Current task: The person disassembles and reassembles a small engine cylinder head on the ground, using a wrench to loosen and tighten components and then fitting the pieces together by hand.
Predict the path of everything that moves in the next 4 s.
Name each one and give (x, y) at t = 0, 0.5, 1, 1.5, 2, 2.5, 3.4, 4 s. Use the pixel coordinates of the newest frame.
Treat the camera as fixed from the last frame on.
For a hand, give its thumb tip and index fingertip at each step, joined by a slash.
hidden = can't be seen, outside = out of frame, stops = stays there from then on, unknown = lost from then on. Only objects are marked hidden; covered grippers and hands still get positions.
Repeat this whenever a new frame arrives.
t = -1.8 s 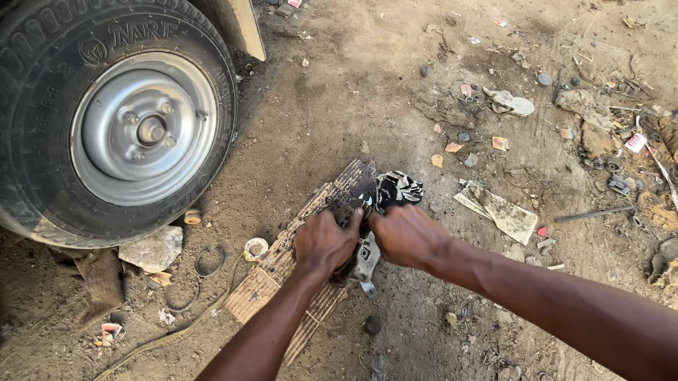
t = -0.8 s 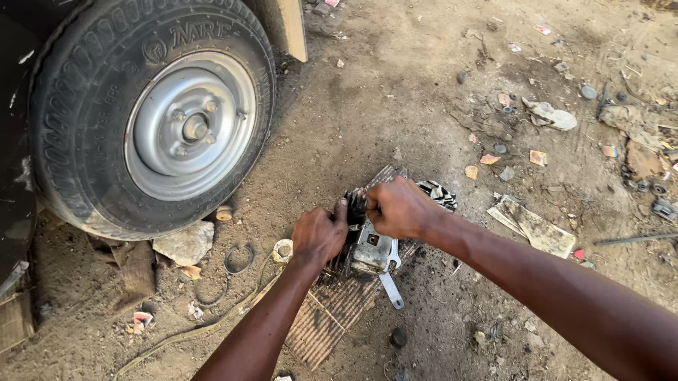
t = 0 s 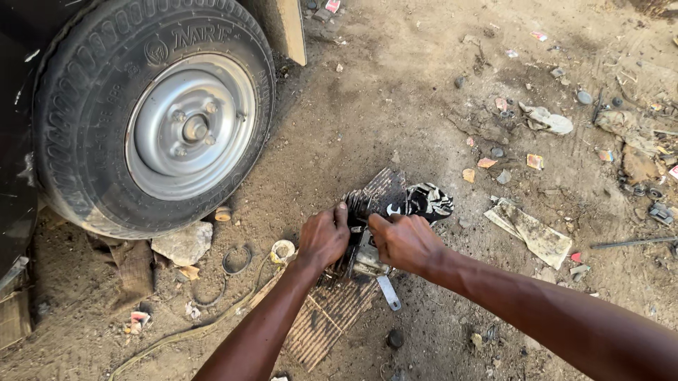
finned engine cylinder head: (355, 243) (355, 242) (353, 243) (354, 245) (362, 241) (371, 243) (371, 243) (358, 241)
thin dark metal scraper blade: (363, 213) (359, 216) (362, 211) (366, 207) (370, 204) (395, 207) (398, 194) hidden
left hand: (342, 205)/(343, 226) (339, 202)/(340, 231) (334, 203)/(338, 231) (333, 207)/(335, 236) (343, 206)/(344, 217) (356, 210)/(352, 215) (344, 201)/(347, 234) (339, 196)/(340, 235)
right hand: (385, 226)/(379, 229) (375, 221)/(372, 222) (374, 217)/(369, 211) (367, 214)/(364, 212) (383, 168)/(376, 172) (440, 155)/(424, 174) (437, 150)/(431, 170) (398, 168)/(393, 188)

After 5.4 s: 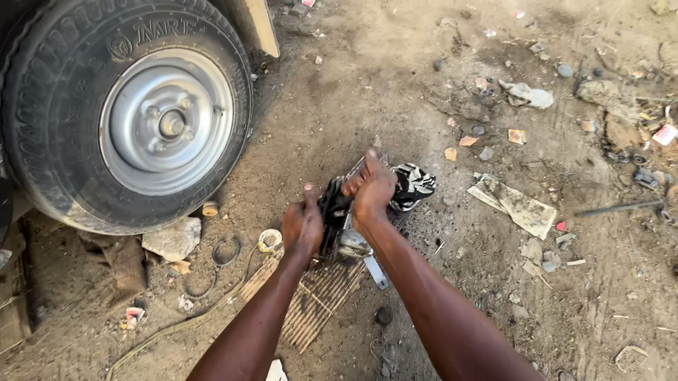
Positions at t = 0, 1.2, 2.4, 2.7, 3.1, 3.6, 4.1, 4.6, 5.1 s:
finned engine cylinder head: (336, 223) (344, 230) (336, 226) (334, 225) (338, 225) (361, 236) (372, 223) (372, 240) (373, 236)
thin dark metal scraper blade: hidden hidden hidden (341, 192) (374, 175) (392, 191) (409, 206) hidden hidden
left hand: (308, 185)/(315, 222) (322, 190)/(333, 218) (304, 188)/(310, 226) (295, 188)/(301, 228) (306, 187)/(308, 226) (352, 195)/(342, 209) (384, 206)/(363, 204) (387, 203)/(384, 180) (387, 195)/(382, 182)
right hand: (371, 150)/(372, 174) (364, 148)/(358, 166) (357, 152)/(355, 172) (374, 139)/(374, 152) (403, 121)/(401, 144) (355, 173)/(371, 191) (416, 211)/(420, 216) (416, 220)/(410, 212) (412, 213)/(410, 213)

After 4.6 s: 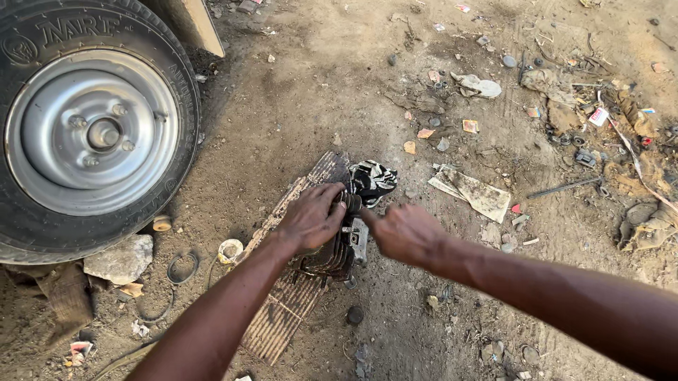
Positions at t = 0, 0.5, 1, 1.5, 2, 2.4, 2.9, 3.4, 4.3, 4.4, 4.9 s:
left hand: (343, 206)/(339, 183) (342, 198)/(337, 185) (347, 194)/(343, 192) (354, 189)/(351, 186) (352, 187)/(350, 196) (353, 187)/(351, 193) (350, 183)/(345, 175) (353, 183)/(351, 182) (348, 180)/(345, 176) (346, 180)/(345, 186) (345, 179)/(343, 171)
right hand: (372, 223)/(366, 214) (368, 214)/(367, 215) (362, 199)/(374, 204) (355, 211)/(365, 212) (363, 204)/(367, 212) (364, 206)/(376, 209) (368, 218)/(355, 213) (370, 224)/(372, 232) (370, 226)/(364, 233) (363, 226)/(359, 223) (359, 231)/(358, 236)

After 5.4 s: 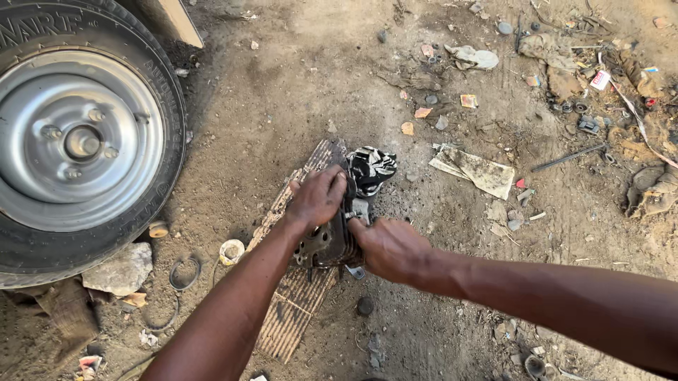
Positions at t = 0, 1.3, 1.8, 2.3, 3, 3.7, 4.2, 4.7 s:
finned engine cylinder head: (329, 234) (326, 234) (332, 232) (334, 235) (334, 235) (341, 241) (334, 235) (343, 238)
thin dark metal scraper blade: hidden hidden hidden (369, 196) (366, 196) (383, 214) (358, 200) (365, 185)
left hand: (344, 177)/(339, 166) (338, 177)/(335, 166) (339, 177)/(339, 174) (340, 182)/(339, 188) (342, 179)/(340, 189) (348, 187)/(346, 191) (343, 181)/(342, 187) (350, 178)/(349, 176)
right hand: (371, 240)/(363, 236) (367, 235)/(365, 231) (376, 198)/(381, 212) (382, 196)/(372, 198) (382, 198)/(374, 197) (389, 209)/(382, 210) (375, 198)/(368, 206) (386, 199)/(383, 192)

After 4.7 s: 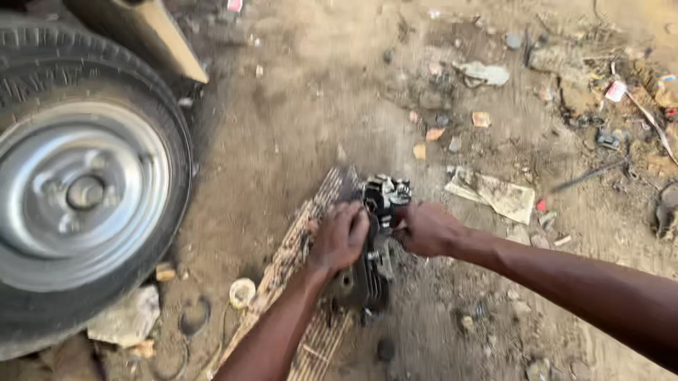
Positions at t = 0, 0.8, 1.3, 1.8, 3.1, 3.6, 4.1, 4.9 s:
finned engine cylinder head: (358, 272) (330, 269) (324, 294) (318, 301) (315, 282) (322, 285) (303, 277) (304, 278)
thin dark metal scraper blade: (381, 220) (394, 194) (364, 213) hidden (338, 280) (347, 267) (356, 253) hidden
left hand: (362, 208)/(359, 204) (308, 219)/(304, 224) (303, 246)/(296, 256) (294, 246)/(289, 259) (289, 230)/(290, 239) (294, 225)/(299, 235) (244, 236)/(255, 245) (253, 240)/(258, 256)
right hand: (402, 228)/(396, 220) (399, 154)/(389, 161) (364, 174)/(368, 189) (302, 229)/(304, 243) (336, 231)/(346, 241) (302, 227)/(305, 220) (366, 183)/(378, 198) (324, 209)/(329, 223)

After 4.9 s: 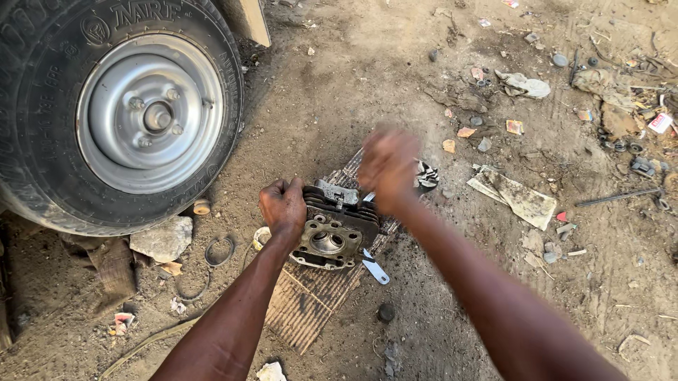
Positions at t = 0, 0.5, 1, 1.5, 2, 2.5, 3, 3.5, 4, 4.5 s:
finned engine cylinder head: (334, 225) (339, 226) (345, 225) (344, 225) (351, 227) (351, 226) (350, 227) stops
left hand: (298, 185)/(300, 198) (311, 182)/(311, 193) (315, 182)/(318, 195) (314, 183)/(315, 192) (326, 179)/(327, 192) (326, 178)/(327, 191) (324, 175)/(326, 188) (318, 177)/(319, 189) (312, 176)/(309, 189) (314, 173)/(311, 188)
right hand: (367, 154)/(370, 164) (343, 177)/(349, 191) (404, 152)/(416, 165) (395, 165)/(404, 177) (362, 169)/(363, 182) (372, 163)/(370, 164) (367, 160)/(368, 162) (376, 153)/(372, 167) (414, 165)/(411, 170) (370, 157)/(376, 176)

